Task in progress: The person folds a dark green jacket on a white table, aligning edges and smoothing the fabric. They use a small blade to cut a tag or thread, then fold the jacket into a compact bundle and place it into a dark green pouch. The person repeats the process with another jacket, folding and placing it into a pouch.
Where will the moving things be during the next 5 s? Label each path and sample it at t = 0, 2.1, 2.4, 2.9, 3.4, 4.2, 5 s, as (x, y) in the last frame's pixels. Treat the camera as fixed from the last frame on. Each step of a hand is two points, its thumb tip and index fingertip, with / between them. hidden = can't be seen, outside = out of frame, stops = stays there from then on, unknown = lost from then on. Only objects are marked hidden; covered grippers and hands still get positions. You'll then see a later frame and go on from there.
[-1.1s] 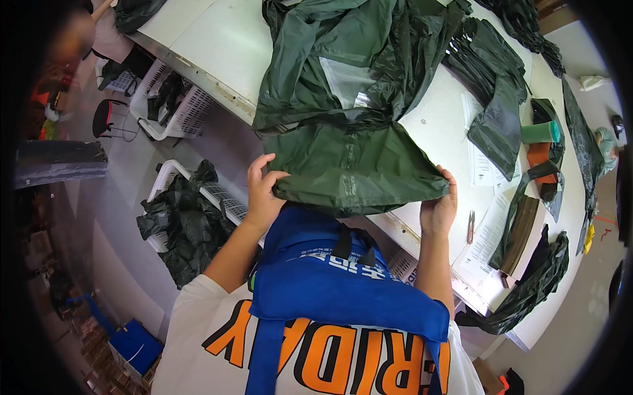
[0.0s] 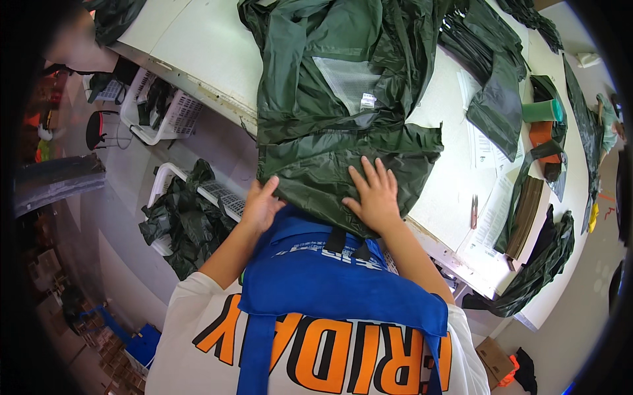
dark green jacket: (344, 89) (341, 59) (342, 56) (338, 59) (346, 62) (339, 62) (340, 62)
left hand: (277, 180)/(268, 170) (359, 190)/(369, 169) (356, 187)/(363, 175) (351, 186)/(357, 178) (349, 183)/(355, 174) (346, 166)/(350, 152) (339, 145)/(344, 133)
right hand: (349, 198)/(355, 168) (393, 140)/(395, 138) (378, 130)/(386, 121) (400, 93)/(389, 76) (457, 142)/(453, 135) (358, 162)/(360, 145) (367, 144)/(372, 131)

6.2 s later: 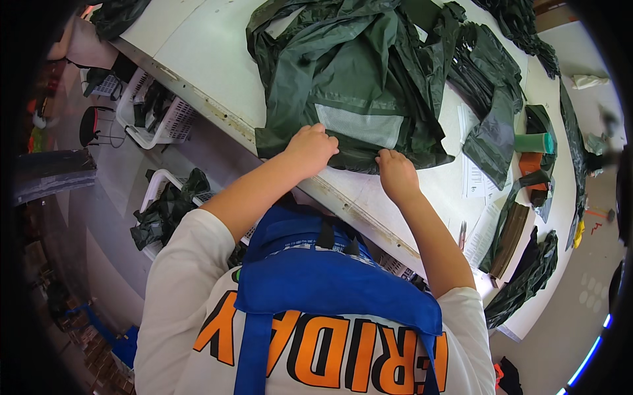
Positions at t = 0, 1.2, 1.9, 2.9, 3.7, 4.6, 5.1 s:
dark green jacket: (351, 84) (354, 86) (358, 87) (371, 95) (368, 101) (358, 115) (354, 93)
small metal thread snips: (462, 235) (462, 235) (462, 235) (462, 235) (455, 170) (332, 198) (387, 141)
left hand: (336, 154)/(328, 150) (394, 177)/(383, 176) (381, 177)/(376, 176) (424, 167)/(420, 162) (396, 185)/(389, 185) (285, 181)/(279, 172) (341, 168)/(336, 155)
right hand: (378, 160)/(384, 161) (399, 177)/(401, 170) (390, 181)/(396, 178) (393, 206)/(403, 191) (449, 176)/(448, 168) (334, 205)/(330, 186) (370, 146)/(373, 129)

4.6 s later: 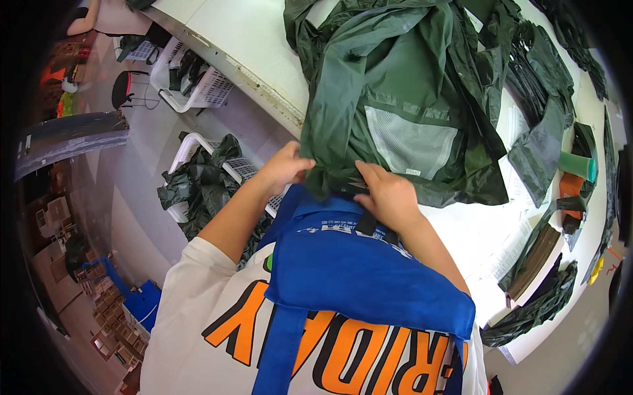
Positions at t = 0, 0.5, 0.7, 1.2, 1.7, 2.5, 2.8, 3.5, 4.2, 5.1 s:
dark green jacket: (401, 99) (397, 73) (392, 56) (374, 26) (383, 34) (403, 66) (381, 82) (382, 76) (374, 66) (380, 62)
small metal thread snips: (362, 186) (426, 141) (413, 143) (379, 150) (393, 189) (389, 174) (445, 197) (474, 144) (453, 81) (437, 114)
left hand: (315, 160)/(310, 149) (374, 157)/(371, 141) (380, 123)/(376, 125) (368, 108)/(366, 113) (358, 150)/(393, 149) (322, 32)/(327, 22) (285, 54)/(291, 46) (317, 125)/(329, 115) (337, 70)/(342, 45) (331, 90)/(332, 83)
right hand: (363, 193)/(361, 172) (409, 138)/(415, 118) (448, 184)/(464, 169) (378, 172)/(401, 166) (381, 205)/(401, 180) (392, 183)/(398, 175) (435, 204)/(435, 198) (468, 155)/(477, 152) (450, 96)/(468, 83) (435, 130)/(433, 117)

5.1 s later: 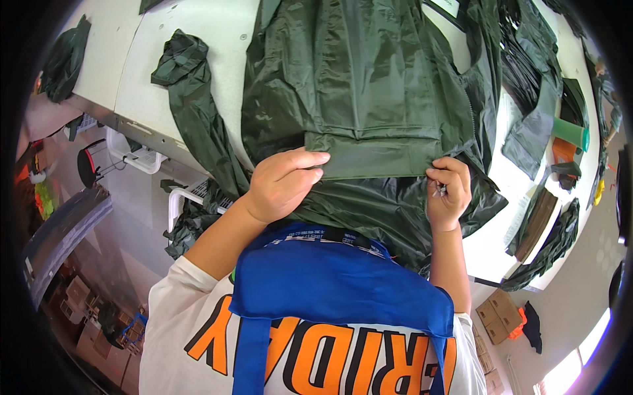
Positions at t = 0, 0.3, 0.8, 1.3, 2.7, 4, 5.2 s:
dark green jacket: (361, 114) (368, 115) (367, 107) (369, 114) (378, 113) (368, 114) (375, 113)
small metal thread snips: (440, 190) (431, 195) (441, 193) (440, 164) (413, 185) (451, 151) (443, 164)
left hand: (315, 172)/(316, 173) (260, 130)/(268, 123) (409, 170)/(419, 164) (405, 174)/(406, 177) (388, 163)/(399, 161) (404, 210)/(409, 200) (424, 151)/(420, 143)
right hand: (433, 175)/(431, 172) (427, 180)/(426, 178) (433, 198)/(449, 172) (438, 175)/(452, 164) (394, 193)/(413, 176) (425, 155)/(436, 132) (421, 168)/(446, 146)

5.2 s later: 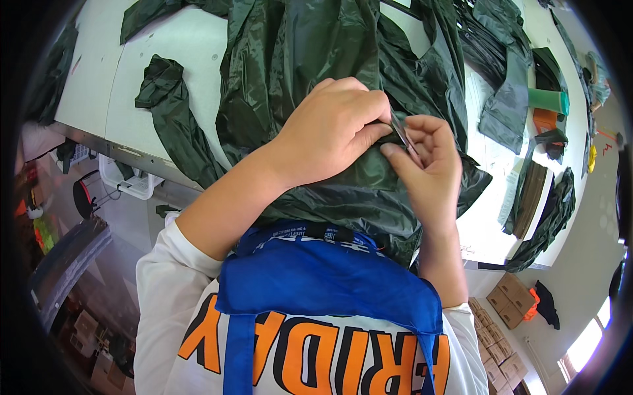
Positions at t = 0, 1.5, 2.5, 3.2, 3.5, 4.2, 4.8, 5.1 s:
dark green jacket: (331, 104) (330, 100) (245, 132) (261, 154) (262, 165) (264, 176) (261, 174) (258, 171)
small metal thread snips: (407, 141) (442, 156) (315, 183) (342, 166) (355, 138) (353, 231) (366, 221) (359, 207)
left hand: (382, 130)/(376, 123) (384, 137)/(370, 124) (215, 217)/(187, 214) (254, 227)/(249, 193) (276, 232)/(271, 219) (267, 237)/(248, 210) (242, 222)/(219, 208) (235, 239)/(218, 215)
right hand: (385, 148)/(408, 124) (419, 175)/(439, 139) (278, 204)/(277, 167) (305, 185)/(301, 172) (329, 164)/(319, 142) (314, 235)/(315, 219) (323, 220)/(327, 208) (322, 210)/(322, 197)

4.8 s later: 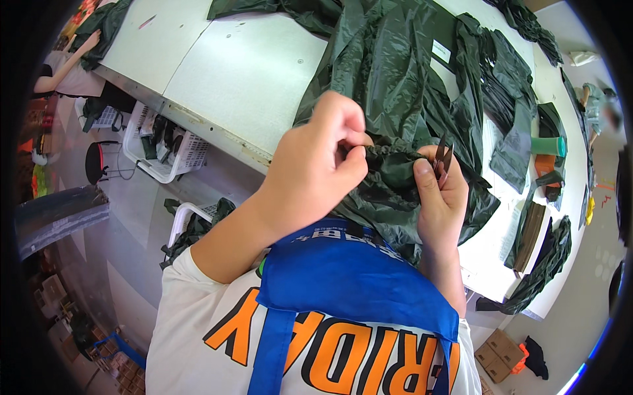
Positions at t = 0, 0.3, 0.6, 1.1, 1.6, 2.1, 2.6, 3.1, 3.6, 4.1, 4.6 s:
small metal thread snips: (441, 163) (432, 161) (470, 178) (451, 174) (453, 158) (417, 188) (445, 154) (433, 186) (438, 164) (420, 210) (468, 166)
left hand: (354, 154)/(355, 129) (354, 158)/(352, 134) (367, 173)/(370, 152) (386, 176)/(384, 166) (387, 189)/(376, 185) (378, 179)/(372, 177) (373, 212)/(363, 209) (348, 200)/(352, 156) (352, 164)/(366, 173) (339, 162)/(360, 132) (330, 106)/(349, 94)
right hand: (415, 160)/(414, 157) (407, 162)/(407, 155) (429, 177)/(432, 156) (414, 173)/(411, 161) (437, 159)/(436, 137) (418, 199)/(434, 185) (426, 179)/(418, 155) (401, 196)/(410, 185) (418, 174)/(415, 170) (393, 186)/(399, 188) (443, 169)/(461, 141)

